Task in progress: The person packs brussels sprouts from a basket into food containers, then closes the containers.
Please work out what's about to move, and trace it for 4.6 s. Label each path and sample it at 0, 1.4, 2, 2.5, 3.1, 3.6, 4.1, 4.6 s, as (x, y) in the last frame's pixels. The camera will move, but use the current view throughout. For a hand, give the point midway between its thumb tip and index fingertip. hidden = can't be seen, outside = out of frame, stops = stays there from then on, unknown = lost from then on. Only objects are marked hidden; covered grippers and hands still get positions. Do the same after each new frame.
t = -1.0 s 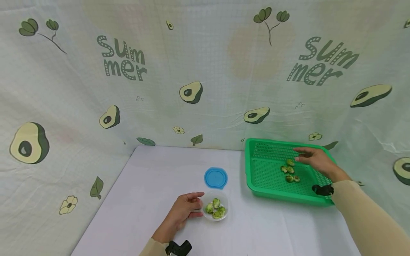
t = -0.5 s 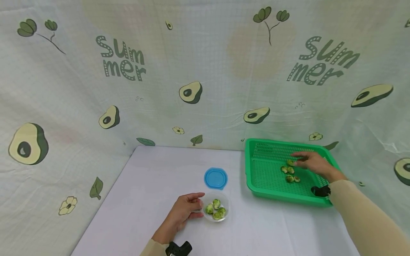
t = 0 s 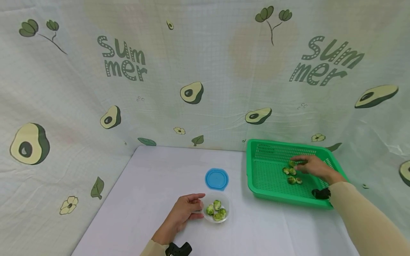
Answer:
round green brussels sprout: (293, 171) (293, 171) (290, 171) (288, 170) (284, 166) (283, 161) (283, 156) (282, 155)
right hand: (296, 165) (295, 172) (293, 172) (290, 171) (285, 166) (284, 161) (285, 156) (285, 155)

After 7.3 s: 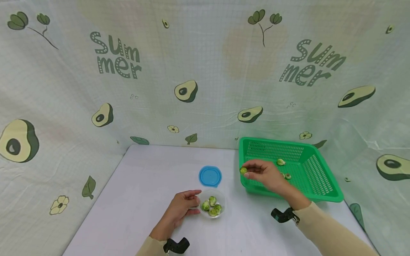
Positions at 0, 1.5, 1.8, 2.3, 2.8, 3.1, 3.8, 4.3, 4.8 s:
round green brussels sprout: (243, 171) (212, 197) (210, 200) (208, 202) (207, 204) (207, 206) stops
right hand: (246, 173) (213, 201) (210, 204) (208, 206) (207, 209) (209, 210) (208, 206) (208, 204) (213, 192)

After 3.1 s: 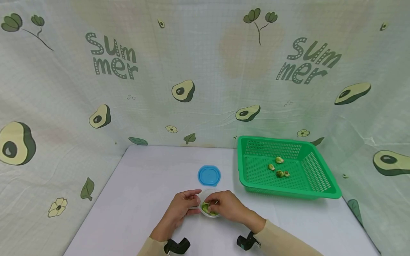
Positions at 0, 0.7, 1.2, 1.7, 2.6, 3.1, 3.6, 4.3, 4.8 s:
right hand: (208, 209) (207, 205) (207, 203) (212, 191) (242, 162) (257, 149) (263, 151) (273, 155) (272, 161)

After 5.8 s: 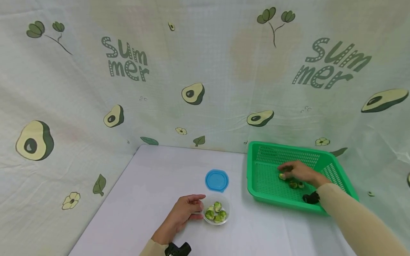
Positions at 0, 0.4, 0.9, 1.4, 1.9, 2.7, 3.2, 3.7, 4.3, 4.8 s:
pale green brussels sprout: (282, 176) (284, 176) (282, 169) (280, 164) (280, 161) (281, 158) (278, 159) (275, 161) (263, 166) (251, 172)
right hand: (284, 175) (285, 178) (283, 169) (282, 164) (283, 161) (284, 159) (283, 159) (279, 161) (267, 166) (255, 173)

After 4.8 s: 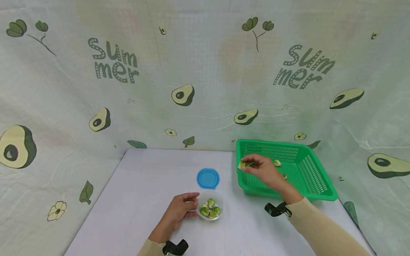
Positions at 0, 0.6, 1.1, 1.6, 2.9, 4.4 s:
pale green brussels sprout: (242, 165) (231, 173) (226, 178) (220, 185) (212, 200) (210, 203)
right hand: (244, 167) (233, 175) (227, 181) (222, 189) (212, 203) (213, 203)

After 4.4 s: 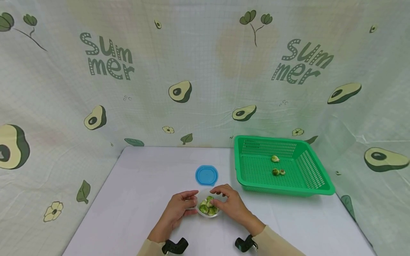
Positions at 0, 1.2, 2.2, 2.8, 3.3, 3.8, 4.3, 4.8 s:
right hand: (212, 200) (213, 197) (214, 196) (214, 194) (220, 187) (248, 171) (269, 161) (281, 162)

